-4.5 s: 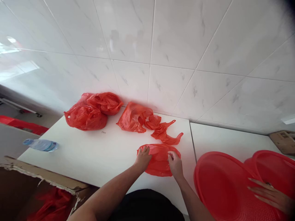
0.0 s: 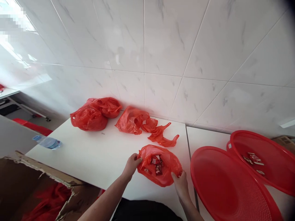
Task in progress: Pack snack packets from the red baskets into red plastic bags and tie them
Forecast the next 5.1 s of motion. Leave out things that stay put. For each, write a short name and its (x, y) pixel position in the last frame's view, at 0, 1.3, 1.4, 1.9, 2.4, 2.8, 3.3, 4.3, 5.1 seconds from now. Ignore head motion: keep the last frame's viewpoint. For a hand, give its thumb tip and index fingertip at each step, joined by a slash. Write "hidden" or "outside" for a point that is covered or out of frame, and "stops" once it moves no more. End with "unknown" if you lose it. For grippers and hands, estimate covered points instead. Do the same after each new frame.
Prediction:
red plastic bag: (159, 165) (144, 180) (141, 180) (143, 160) (148, 169) (147, 166) (149, 164) (130, 159) (81, 146)
red plastic bag: (162, 136) (162, 136) (162, 136) (162, 136) (162, 136) (162, 136) (162, 136) (162, 136) (144, 158)
left hand: (142, 158)/(140, 159) (135, 165)/(142, 168) (137, 166)/(143, 167) (141, 164)/(141, 168) (142, 156)/(143, 157) (142, 158)/(142, 159) (129, 162)/(130, 163) (111, 148)/(109, 150) (132, 157)/(131, 148)
right hand: (173, 169)/(176, 167) (146, 162)/(144, 159) (139, 165)/(139, 171) (144, 155)/(142, 167) (150, 159)/(146, 156) (149, 155)/(144, 152) (167, 161)/(166, 159) (163, 155)/(163, 153) (145, 169)/(142, 164)

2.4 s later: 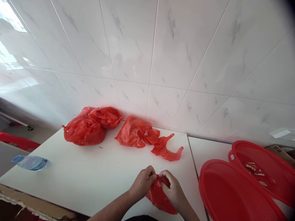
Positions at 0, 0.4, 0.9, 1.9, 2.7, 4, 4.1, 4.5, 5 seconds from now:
red plastic bag: (161, 194) (160, 191) (158, 184) (136, 179) (81, 166) stops
red plastic bag: (165, 149) (165, 149) (165, 149) (165, 149) (149, 175) (149, 169) (145, 180) (150, 185) (158, 177)
left hand: (153, 177)/(154, 180) (154, 181)/(154, 182) (136, 184)/(138, 185) (114, 167)/(112, 170) (138, 177)/(135, 165) (152, 168)/(145, 158) (150, 170)/(144, 159) (140, 162)/(139, 162) (143, 177)/(144, 180)
right hand: (163, 181)/(158, 178) (162, 177)/(156, 173) (177, 180)/(175, 176) (172, 172)/(170, 169) (154, 191)/(150, 184) (156, 195)/(151, 197) (156, 202)/(151, 204) unknown

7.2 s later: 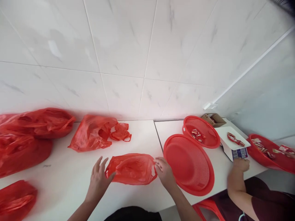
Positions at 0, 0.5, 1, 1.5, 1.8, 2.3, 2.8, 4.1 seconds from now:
red plastic bag: (132, 169) (132, 167) (126, 161) stops
left hand: (114, 171)/(109, 159) (113, 170)/(111, 170) (111, 169)/(109, 169) (108, 171)/(104, 169) (105, 172)/(99, 170) (96, 168)/(97, 169) (101, 192)/(97, 181) (102, 194)/(96, 184)
right hand: (157, 165)/(153, 162) (166, 166)/(165, 155) (166, 167)/(165, 157) (143, 176)/(140, 166) (140, 188)/(136, 177) (144, 199)/(144, 180) (143, 200)/(142, 183) unknown

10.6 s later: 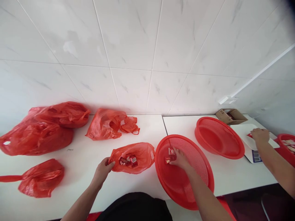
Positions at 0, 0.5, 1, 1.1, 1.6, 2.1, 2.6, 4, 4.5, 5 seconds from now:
red plastic bag: (133, 158) (134, 158) (134, 159) (134, 159) (132, 159) (128, 157) (127, 157) (132, 173) (133, 170) (132, 173)
red and white snack packets: hidden hidden (165, 158) (159, 156) (116, 158) (116, 158) (116, 158) hidden hidden hidden
left hand: (116, 161)/(115, 160) (116, 162)/(116, 159) (114, 163)/(115, 159) (115, 163)/(115, 159) (113, 164)/(114, 158) (110, 154)/(109, 157) (107, 156)/(109, 156) (125, 164)/(126, 166) (120, 179)/(119, 180) (128, 180)/(128, 158)

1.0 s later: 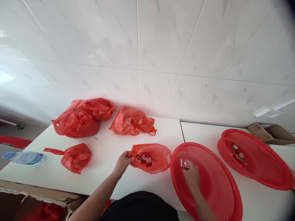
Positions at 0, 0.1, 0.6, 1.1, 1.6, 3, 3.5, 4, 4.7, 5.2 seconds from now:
red plastic bag: (150, 158) (150, 158) (149, 158) (146, 155) (148, 155) (149, 171) (149, 169) (148, 171) (107, 153) (91, 152)
red and white snack packets: (185, 164) (179, 160) (138, 153) (138, 153) (138, 153) hidden hidden hidden hidden hidden
left hand: (133, 158)/(134, 154) (134, 158)/(134, 154) (133, 158)/(133, 153) (132, 149)/(131, 151) (133, 150)/(134, 149) (144, 161)/(144, 163) (138, 173)/(137, 174) (145, 177)/(146, 156) (99, 157)/(102, 152) (140, 142)/(143, 138)
right hand: (183, 166)/(182, 159) (178, 164)/(177, 156) (166, 154)/(165, 147) (167, 149)/(166, 142) (169, 147)/(167, 146) (153, 162)/(149, 158) (160, 154)/(156, 154) (160, 156)/(159, 150) (158, 166)/(156, 162) (152, 174)/(149, 170)

